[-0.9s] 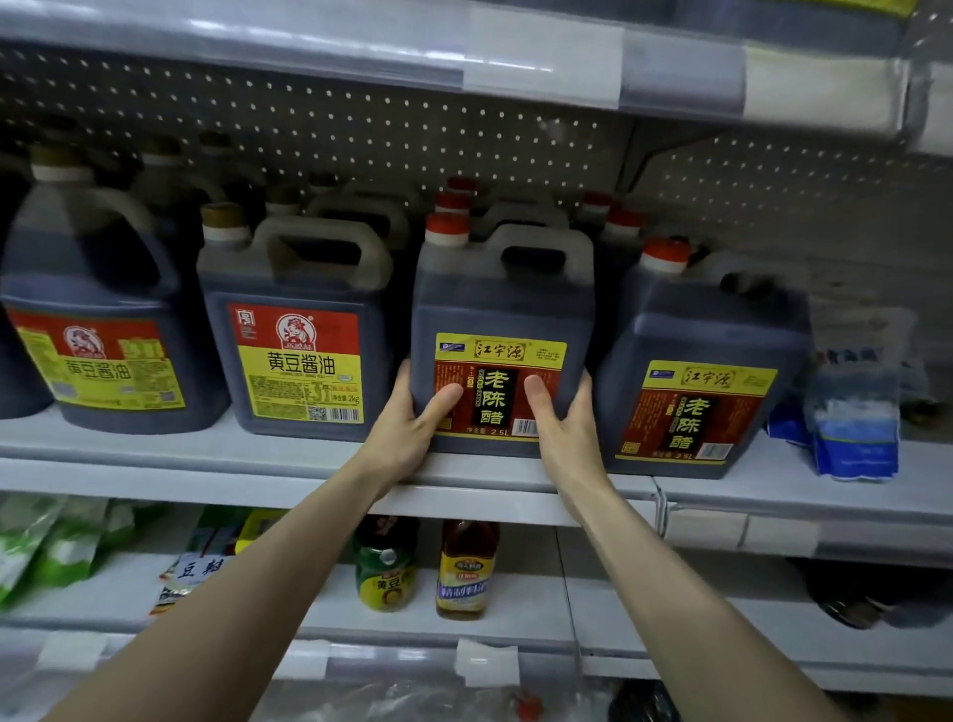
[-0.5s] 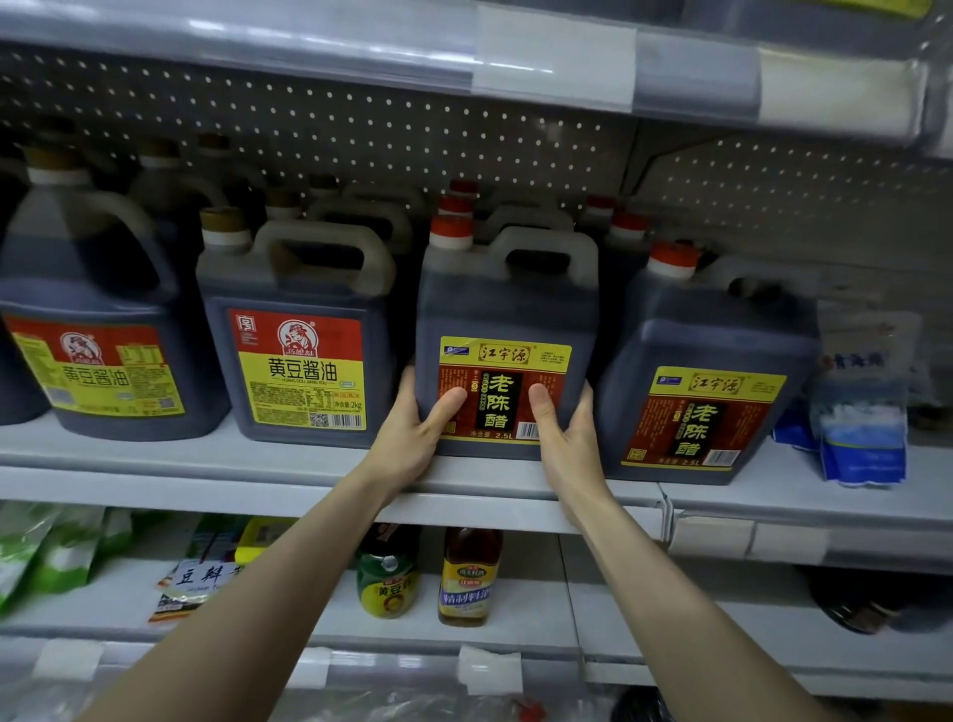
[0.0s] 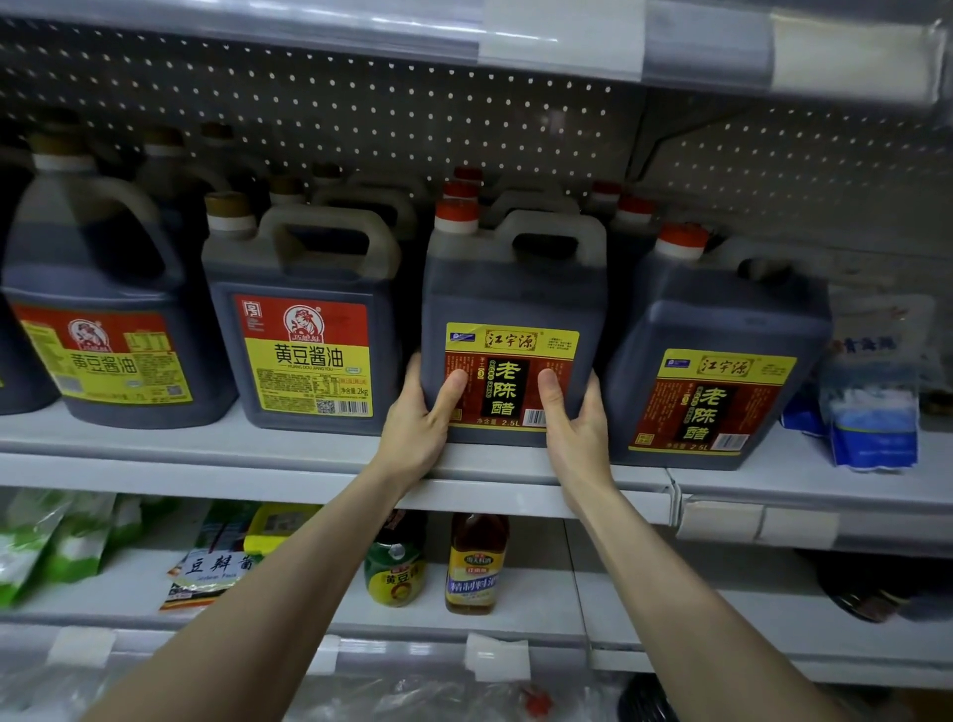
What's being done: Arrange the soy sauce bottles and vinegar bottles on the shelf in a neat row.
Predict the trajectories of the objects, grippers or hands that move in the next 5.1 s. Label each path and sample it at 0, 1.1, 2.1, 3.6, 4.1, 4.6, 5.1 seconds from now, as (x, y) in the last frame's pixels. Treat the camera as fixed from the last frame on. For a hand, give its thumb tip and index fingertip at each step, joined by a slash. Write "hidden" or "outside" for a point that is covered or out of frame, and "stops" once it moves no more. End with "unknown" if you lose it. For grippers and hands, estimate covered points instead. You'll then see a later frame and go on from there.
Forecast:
dark vinegar jug with red cap: (512, 335) (509, 343) (490, 337) stops
dark vinegar jug with red cap: (719, 359) (719, 359) (722, 361) (698, 350) stops
left hand: (460, 370)/(445, 343) (460, 382)/(432, 356) (687, 382)/(615, 333) (660, 366)/(639, 342) (656, 377)/(637, 357) stops
right hand: (542, 371)/(570, 351) (545, 382)/(572, 360) (763, 383)/(806, 339) (736, 367)/(725, 342) (733, 377)/(716, 356) stops

